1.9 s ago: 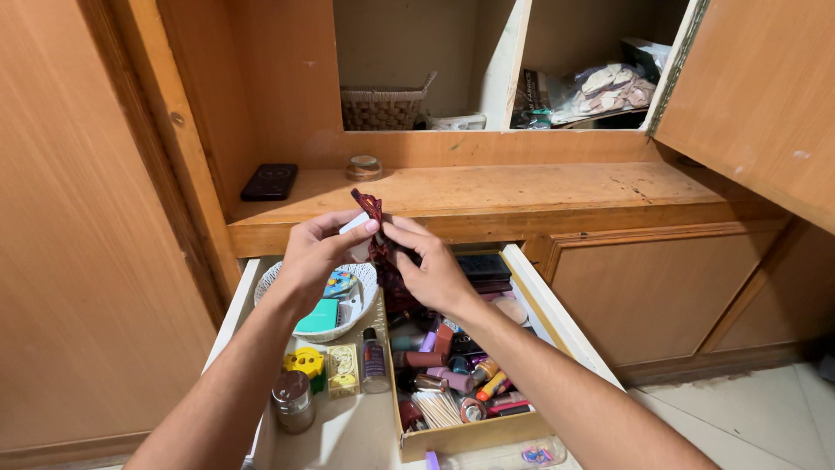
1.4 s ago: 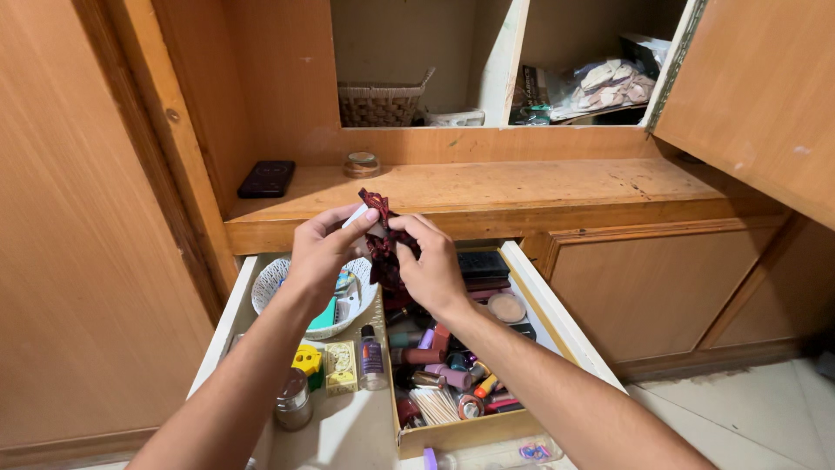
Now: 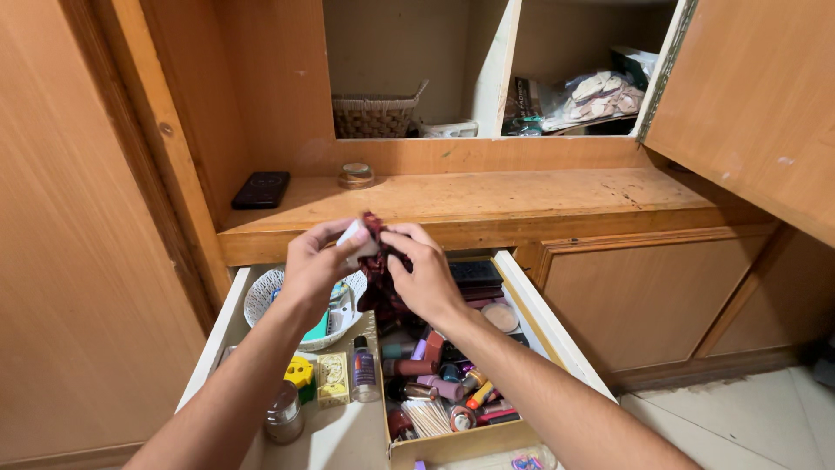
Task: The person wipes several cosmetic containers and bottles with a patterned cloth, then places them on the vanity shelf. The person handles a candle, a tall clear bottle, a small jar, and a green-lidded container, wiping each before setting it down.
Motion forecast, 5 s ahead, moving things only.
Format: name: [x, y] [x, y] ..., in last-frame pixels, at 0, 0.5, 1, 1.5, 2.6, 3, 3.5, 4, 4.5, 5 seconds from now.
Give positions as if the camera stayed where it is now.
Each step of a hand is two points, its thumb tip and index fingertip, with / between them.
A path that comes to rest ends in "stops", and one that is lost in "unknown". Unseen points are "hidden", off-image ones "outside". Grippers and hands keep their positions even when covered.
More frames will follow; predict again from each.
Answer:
small white jar: [357, 240] [365, 243] [362, 248] [357, 240] [360, 237] [360, 232] [358, 233] [362, 220] [355, 226] [357, 184]
red and black patterned cloth: [380, 277] [386, 290] [383, 275] [389, 275] [386, 285] [387, 278] [390, 266] [372, 280] [402, 244] [454, 181]
left hand: [361, 235]/[361, 225] [366, 234]/[366, 225] [366, 237]/[372, 228] [362, 231]/[363, 225] [364, 234]/[367, 218] [355, 221]/[359, 211] [360, 224]/[359, 212] [346, 209]/[348, 217] [345, 204]/[340, 214] [368, 181]/[342, 172]
right hand: [392, 259]/[382, 234] [394, 269]/[391, 242] [381, 271]/[378, 229] [383, 260]/[383, 242] [379, 263]/[372, 221] [378, 258]/[378, 223] [387, 252]/[389, 236] [360, 256]/[365, 229] [417, 212]/[414, 194] [440, 178]/[455, 161]

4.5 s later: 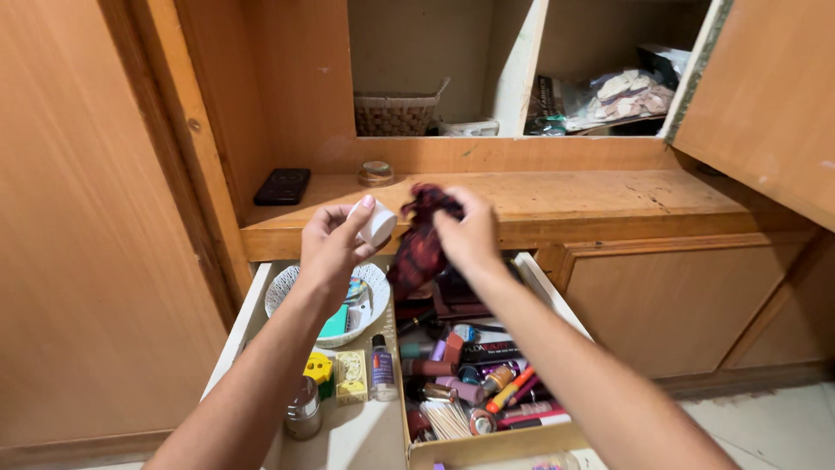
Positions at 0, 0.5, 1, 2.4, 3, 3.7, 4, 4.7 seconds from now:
small white jar: [377, 225] [378, 185] [380, 170] [375, 150] stops
red and black patterned cloth: [420, 244] [473, 181] [506, 197] stops
left hand: [366, 202]/[360, 212] [388, 179]/[363, 170] [386, 180]/[364, 161] [375, 168]/[368, 152] [374, 164]/[359, 156] [379, 188]/[379, 181] [419, 245]/[419, 245] [365, 438]/[379, 432]
right hand: [438, 212]/[435, 194] [461, 178]/[476, 161] [386, 186]/[392, 165] [395, 184]/[390, 159] [396, 183]/[395, 154] [408, 190]/[394, 163] [417, 227]/[400, 209] [393, 449]/[399, 419]

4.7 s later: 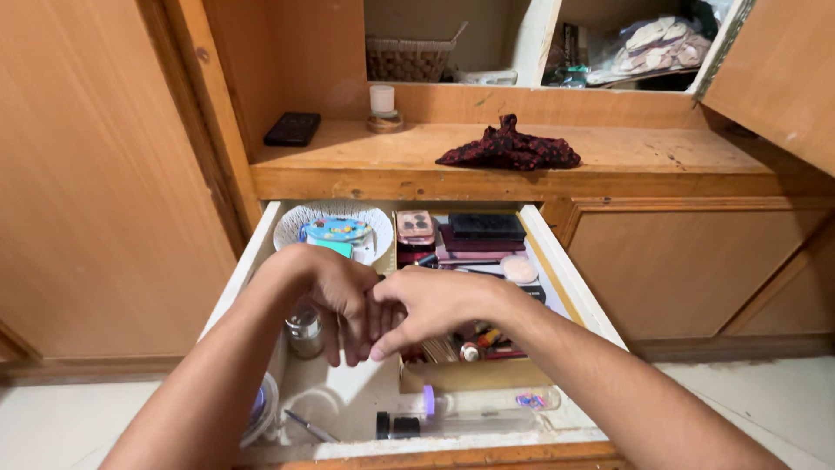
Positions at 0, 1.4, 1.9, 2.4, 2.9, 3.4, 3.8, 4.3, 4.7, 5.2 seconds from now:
red and black patterned cloth: [510, 149] [510, 149] [510, 149] [520, 139] [504, 137] [410, 130] [384, 154] [400, 174] [429, 189] [444, 181]
tall clear bottle with black cap: [457, 423] [441, 339] [395, 175] [371, 152] [373, 157] [388, 159] [373, 133] [365, 122] [384, 153] [386, 155]
left hand: [358, 350]/[372, 349] [382, 267]/[379, 287] [396, 144]/[399, 146] [385, 127]/[371, 119] [376, 127]/[375, 136] [391, 122]/[395, 126] [363, 92]/[366, 105] [335, 93]/[316, 85] [365, 131]/[347, 145] [362, 147]/[344, 157]
right hand: [382, 358]/[389, 336] [409, 292]/[408, 268] [424, 138]/[430, 140] [442, 140]/[463, 135] [452, 145]/[475, 137] [408, 101]/[401, 101] [380, 116]/[368, 135] [391, 144]/[386, 125] [461, 132]/[439, 152] [437, 162]/[444, 146]

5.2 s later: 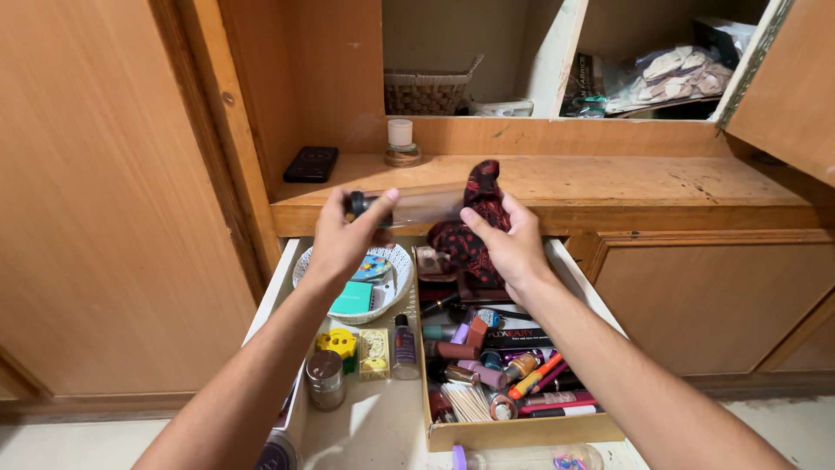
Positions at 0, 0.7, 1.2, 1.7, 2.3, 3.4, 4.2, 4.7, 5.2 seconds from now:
red and black patterned cloth: [472, 230] [483, 240] [474, 240] [435, 233] [374, 237] [409, 233] [427, 244] [420, 248] [443, 231]
tall clear bottle with black cap: [415, 206] [436, 219] [438, 229] [399, 217] [336, 202] [369, 200] [373, 178] [366, 184] [371, 188]
left hand: [390, 197]/[371, 205] [412, 223]/[399, 210] [426, 273]/[415, 223] [401, 234]/[401, 210] [358, 219]/[335, 200] [388, 226]/[377, 197] [379, 188]/[358, 179] [380, 194]/[344, 178] [384, 193]/[348, 178]
right hand: [466, 210]/[471, 192] [485, 206]/[491, 204] [472, 208]/[485, 202] [428, 222]/[403, 250] [350, 463]/[354, 443] [455, 197]/[453, 191] [408, 238]/[422, 202] [431, 225]/[430, 213] [428, 235]/[438, 200]

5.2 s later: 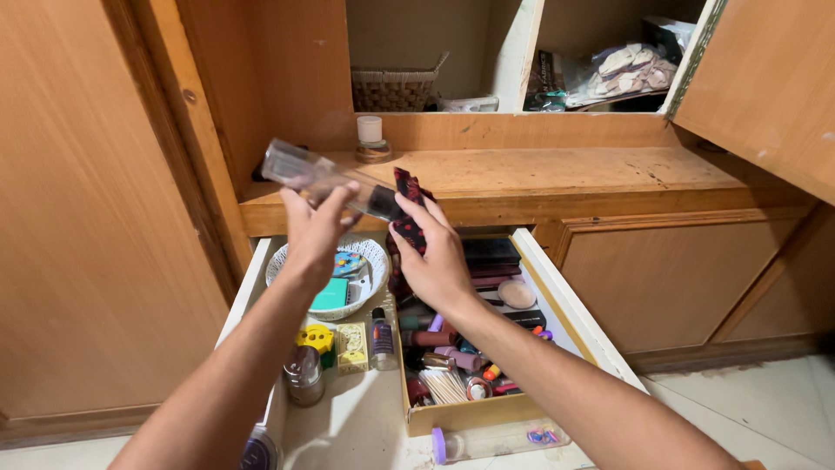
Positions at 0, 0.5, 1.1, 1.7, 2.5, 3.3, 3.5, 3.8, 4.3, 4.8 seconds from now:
red and black patterned cloth: [408, 219] [404, 248] [405, 257] [420, 196] [454, 242] [445, 295] [448, 305] [430, 296] [375, 236] [368, 205]
tall clear bottle with black cap: [337, 183] [382, 193] [388, 208] [382, 232] [401, 198] [386, 222] [386, 228] [386, 215] [370, 126] [343, 114]
left hand: [350, 186]/[314, 174] [388, 208]/[374, 166] [373, 195]/[378, 181] [364, 216]/[369, 210] [376, 175]/[376, 168] [372, 173]/[366, 178] [372, 179]/[362, 194] [386, 176]/[365, 188] [380, 161]/[373, 166] [353, 146]/[338, 135]
right hand: [395, 226]/[403, 192] [402, 209]/[403, 190] [391, 219]/[395, 203] [412, 261]/[380, 207] [442, 229]/[440, 178] [401, 271]/[414, 238] [411, 279]/[418, 234] [403, 250]/[408, 211] [378, 182]/[389, 155] [355, 160]/[359, 148]

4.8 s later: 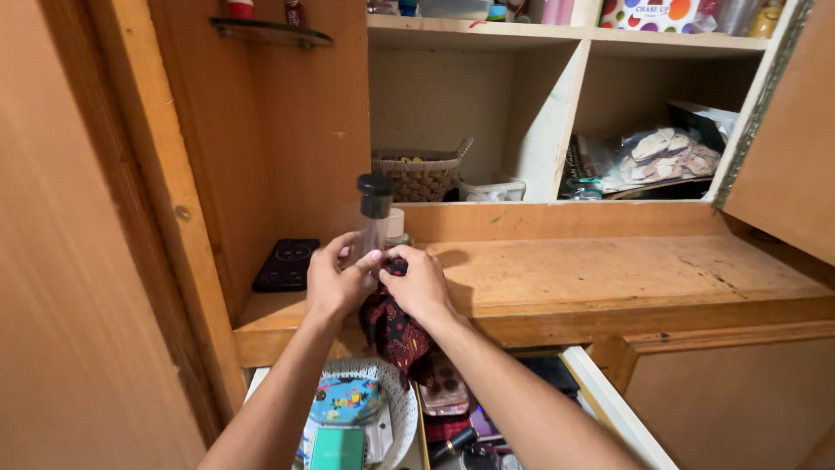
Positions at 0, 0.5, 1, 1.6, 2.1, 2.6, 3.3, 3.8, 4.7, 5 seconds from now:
red and black patterned cloth: [394, 326] [390, 313] [384, 308] [384, 305] [385, 307] [403, 334] outside outside outside [575, 386]
tall clear bottle with black cap: [372, 232] [354, 212] stops
clear bottle with purple cap: outside outside outside outside outside outside outside outside outside [498, 430]
left hand: [378, 255]/[359, 237] [357, 246]/[338, 230] [355, 243]/[340, 230] [357, 242]/[341, 232] [363, 258]/[348, 249] [369, 284]/[369, 271] outside outside outside [488, 423]/[496, 440]
right hand: [379, 271]/[384, 255] [369, 265]/[369, 243] [370, 262]/[370, 243] [369, 254]/[377, 248] [371, 253]/[381, 252] [389, 282]/[401, 280] [503, 412]/[507, 416] outside [551, 425]/[542, 411] [623, 324]/[609, 322]

